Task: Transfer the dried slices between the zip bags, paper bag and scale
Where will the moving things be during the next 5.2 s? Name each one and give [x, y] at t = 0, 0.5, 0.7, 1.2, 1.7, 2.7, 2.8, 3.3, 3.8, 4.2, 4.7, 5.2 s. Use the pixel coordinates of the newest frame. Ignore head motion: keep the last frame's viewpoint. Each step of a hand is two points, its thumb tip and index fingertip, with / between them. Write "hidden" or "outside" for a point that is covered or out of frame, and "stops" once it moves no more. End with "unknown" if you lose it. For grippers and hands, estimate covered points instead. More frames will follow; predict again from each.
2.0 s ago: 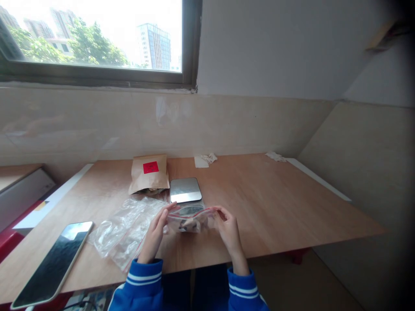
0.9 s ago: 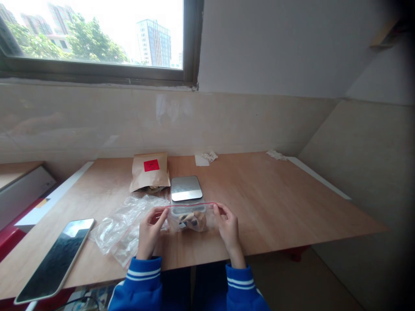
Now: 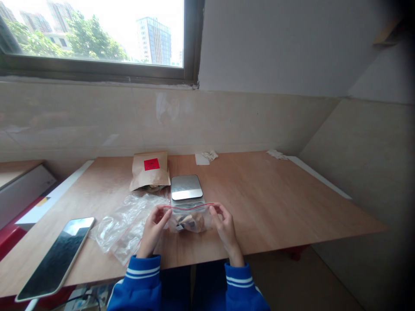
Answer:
left hand: [172, 211]/[170, 210] [170, 213]/[169, 211] [170, 213]/[169, 212] [174, 214]/[175, 213] [173, 214]/[172, 215] [176, 215]/[177, 213] [176, 214]/[177, 212] [178, 215]/[178, 214] [181, 217]/[181, 215] [181, 216]/[180, 216] [182, 218]/[183, 215] [184, 217]/[184, 216]
right hand: [211, 208]/[208, 208] [211, 207]/[209, 208] [210, 208]/[210, 208] [207, 209]/[205, 206] [207, 209]/[205, 208] [204, 210]/[201, 208] [204, 210]/[202, 209] [204, 212]/[203, 208] [200, 212]/[200, 211] [200, 212]/[200, 213] [200, 215]/[198, 209] [197, 213]/[197, 213]

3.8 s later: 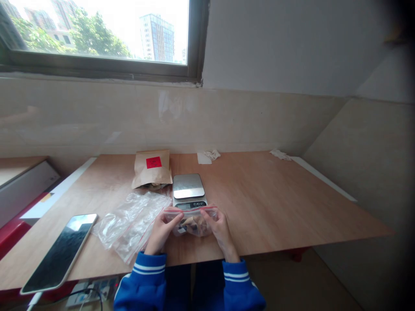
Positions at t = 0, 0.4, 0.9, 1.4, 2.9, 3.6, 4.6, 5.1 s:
left hand: [183, 215]/[182, 213] [182, 214]/[182, 215] [184, 216]/[184, 213] [186, 216]/[186, 214] [187, 216]/[185, 217] [188, 218]/[188, 220] [186, 214]/[190, 216] [170, 206]/[181, 202]
right hand: [202, 211]/[201, 210] [202, 211]/[201, 212] [202, 214]/[200, 207] [199, 212]/[199, 211] [196, 216]/[197, 215] [192, 216]/[191, 215] [203, 210]/[199, 217] [221, 205]/[201, 217]

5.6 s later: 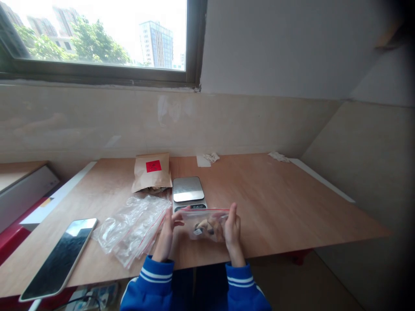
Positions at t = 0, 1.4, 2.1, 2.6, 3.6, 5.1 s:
clear zip bag with red seal: [204, 225] [228, 182] [225, 180] stops
left hand: [170, 209]/[187, 207] [143, 188]/[144, 180] [141, 188]/[142, 181] [141, 189]/[141, 182] [138, 189]/[137, 181] [145, 190]/[144, 184]
right hand: [236, 204]/[218, 220] [220, 180]/[229, 171] [151, 198]/[146, 187] [152, 200]/[146, 191] [186, 191]/[180, 181] [150, 191]/[149, 187]

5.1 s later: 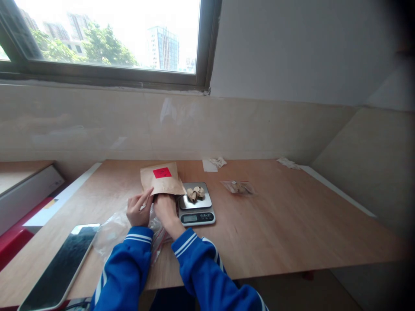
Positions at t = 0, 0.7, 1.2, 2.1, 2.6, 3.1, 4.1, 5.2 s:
dark-edged dried slice: hidden hidden hidden hidden [164, 206] [191, 206] [203, 195] [203, 196]
right hand: [156, 196]/[155, 192] [158, 194]/[157, 187] [170, 202]/[161, 198] [172, 209]/[160, 196] [173, 209]/[162, 201] [196, 208]/[193, 203] [209, 193]/[206, 191] [214, 198]/[213, 195]

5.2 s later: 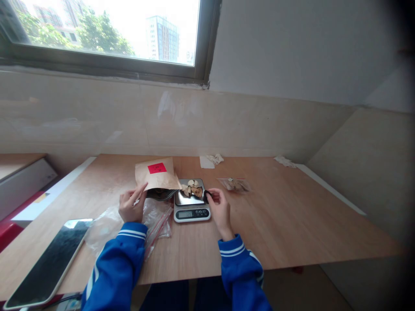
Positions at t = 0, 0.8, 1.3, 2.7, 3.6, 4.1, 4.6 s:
clear zip bag with red seal: hidden hidden hidden [139, 209] [177, 209] [164, 210] [164, 210]
left hand: [145, 190]/[143, 184] [144, 191]/[144, 184] [142, 191]/[143, 182] [148, 219]/[149, 210] [164, 207]/[164, 204] [155, 206]/[151, 202] [157, 209]/[153, 204]
right hand: [209, 194]/[208, 191] [184, 204]/[180, 199] [209, 197]/[203, 196] [197, 216]/[189, 217] [199, 206]/[194, 212] [199, 197]/[196, 189] [197, 191]/[196, 190]

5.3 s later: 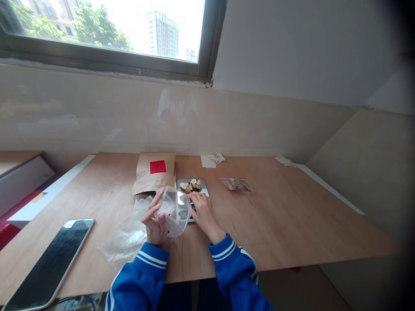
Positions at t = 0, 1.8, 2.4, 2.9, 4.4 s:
clear zip bag with red seal: [171, 213] [164, 215] [164, 214] [164, 217] [197, 222]
handful of pale dried slices: [191, 185] hidden [186, 181] [163, 205] [192, 226]
left hand: [167, 214]/[160, 208] [154, 214]/[152, 207] [151, 212]/[148, 207] [155, 213]/[152, 208] [174, 210]/[178, 212]
right hand: [189, 204]/[185, 199] [182, 189]/[175, 185] [191, 187]/[189, 179] [166, 204]/[165, 200] [217, 211]/[211, 210]

